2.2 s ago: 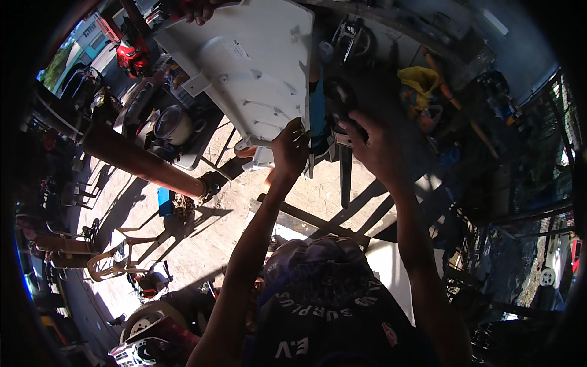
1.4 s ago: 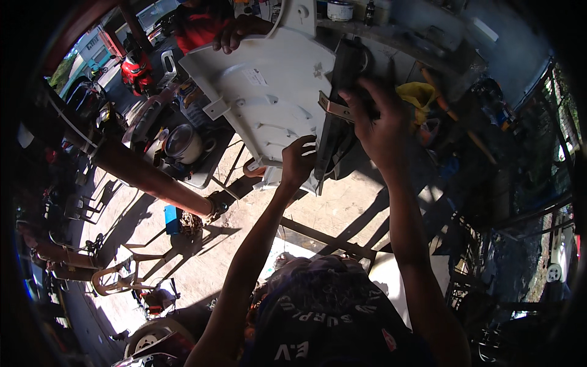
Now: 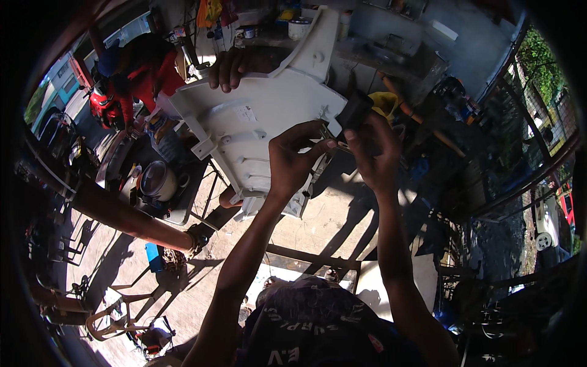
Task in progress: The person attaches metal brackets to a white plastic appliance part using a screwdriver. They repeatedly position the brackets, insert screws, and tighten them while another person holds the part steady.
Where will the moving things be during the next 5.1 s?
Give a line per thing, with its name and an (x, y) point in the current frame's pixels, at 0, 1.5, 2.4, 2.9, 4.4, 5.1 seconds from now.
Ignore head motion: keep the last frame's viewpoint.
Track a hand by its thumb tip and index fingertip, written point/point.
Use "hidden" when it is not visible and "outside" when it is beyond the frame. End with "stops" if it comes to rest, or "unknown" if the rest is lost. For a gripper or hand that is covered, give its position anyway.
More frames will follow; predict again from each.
black metal bar with brass bracket: (341, 128) (350, 146) (349, 180) (358, 211) (346, 154) (336, 156)
left hand: (331, 143)/(324, 130) (337, 159)/(326, 142) (346, 195)/(329, 183) (364, 219)/(352, 211) (347, 165)/(336, 166) (341, 161)/(329, 160)
right hand: (350, 133)/(358, 117) (359, 149)/(357, 114) (359, 186)/(352, 163) (371, 208)/(363, 187) (366, 140)/(367, 113) (357, 135)/(356, 108)

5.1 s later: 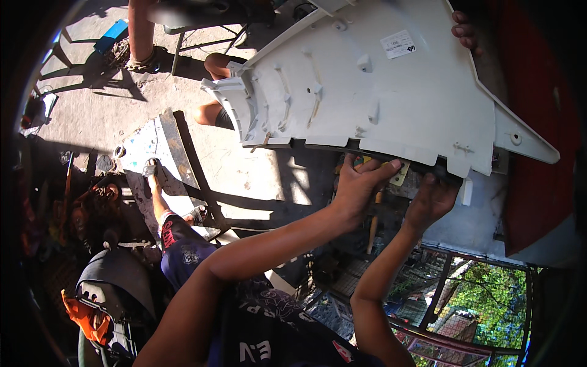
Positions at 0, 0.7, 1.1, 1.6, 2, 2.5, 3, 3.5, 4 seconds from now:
black metal bar with brass bracket: (390, 160) (400, 169) (394, 175) (391, 167) (398, 162) stops
left hand: (398, 171)/(371, 151) (399, 176)/(378, 162) (390, 189)/(377, 168) (387, 180)/(377, 166) (395, 159)/(397, 159) (399, 158)/(401, 168) (406, 159)/(400, 160) (405, 163)/(397, 168) (403, 167)/(394, 170)
right hand: (429, 175)/(447, 163) (427, 187)/(456, 172) (422, 200)/(445, 185) (424, 189)/(447, 175) (431, 180)/(456, 165) (443, 176)/(471, 163) (454, 177)/(477, 168) (450, 180)/(476, 170) (448, 178)/(474, 167)

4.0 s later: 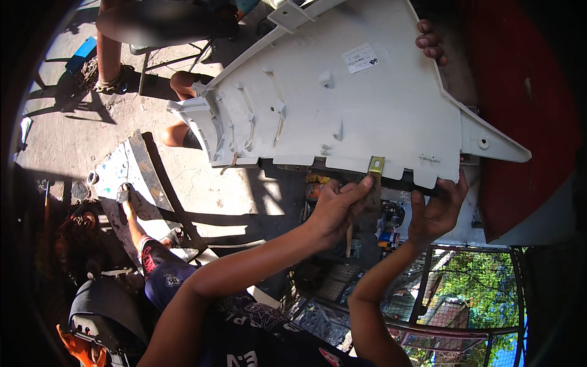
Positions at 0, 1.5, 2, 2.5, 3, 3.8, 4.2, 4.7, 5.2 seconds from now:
black metal bar with brass bracket: (367, 179) (337, 212) (335, 208) (330, 183) (339, 177) (306, 192) (252, 185) (247, 175) (247, 176)
left hand: (369, 184)/(361, 186) (341, 221)/(343, 226) (334, 214)/(336, 211) (322, 190)/(311, 178) (311, 188)/(303, 169) (253, 190)/(249, 186) (223, 187)/(216, 182) (219, 178)/(216, 173) (219, 179)/(217, 174)
right hand: (414, 191)/(441, 179) (388, 224)/(406, 208) (377, 224)/(396, 208) (372, 201)/(391, 192) (389, 196)/(404, 187) (351, 211)/(368, 198) (276, 192)/(283, 180) (263, 182)/(276, 174) (262, 182)/(276, 175)

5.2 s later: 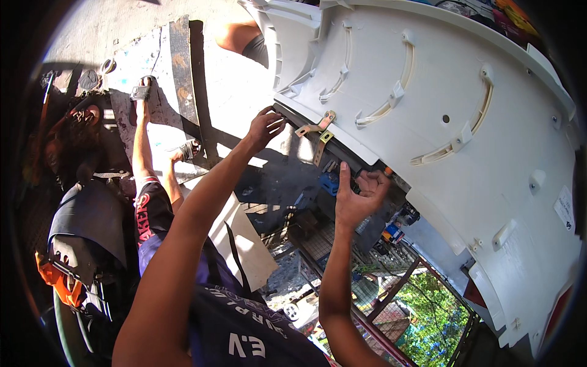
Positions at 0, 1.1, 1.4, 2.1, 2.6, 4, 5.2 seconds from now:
black metal bar with brass bracket: (321, 138) (192, 43) outside hidden hidden hidden hidden
left hand: (278, 118)/(275, 107) (108, 19)/(123, 9) unknown
right hand: (346, 168)/(370, 173) (282, 105)/(292, 93) outside outside unknown

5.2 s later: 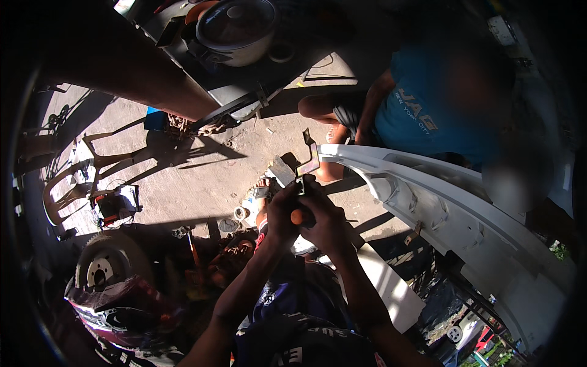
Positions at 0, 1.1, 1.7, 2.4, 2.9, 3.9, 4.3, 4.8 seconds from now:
brass Z-shaped bracket: (310, 163) (473, 327) (528, 315) (530, 325) (532, 322) (534, 317) (526, 313) (527, 297)
orange and black screwdriver: (299, 217) (476, 342) (508, 340) (510, 346) (513, 342) (517, 335) (506, 342) (505, 326)
left hand: (294, 190)/(309, 183) (466, 330)/(467, 324) (537, 316)/(539, 306) unknown
right hand: (300, 222)/(300, 195) (472, 330)/(480, 325) (512, 324)/(516, 319) (517, 329)/(519, 325) (521, 325)/(523, 320) (524, 318)/(522, 318) (514, 325)/(512, 323) (513, 310)/(512, 308)

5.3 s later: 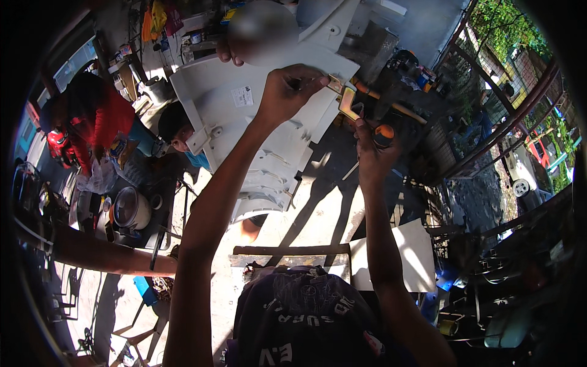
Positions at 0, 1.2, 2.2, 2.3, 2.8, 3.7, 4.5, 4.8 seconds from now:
brass Z-shaped bracket: (347, 101) (319, 155) (310, 145) (310, 145) (320, 135) stops
orange and black screwdriver: (381, 138) (345, 175) (334, 165) (335, 165) (343, 153) (351, 156) (347, 163) (348, 164)
left hand: (328, 83)/(325, 81) (293, 136)/(291, 133) (294, 139)/(297, 137) (294, 138)/(297, 136) (305, 128)/(307, 130) (310, 131)/(312, 132) stops
right hand: (362, 122)/(366, 122) (329, 171)/(334, 174) (320, 163)/(326, 166) (321, 162)/(327, 164) (326, 154)/(336, 150) (333, 155)/(344, 151) (327, 169)/(335, 158) (330, 170)/(337, 158)

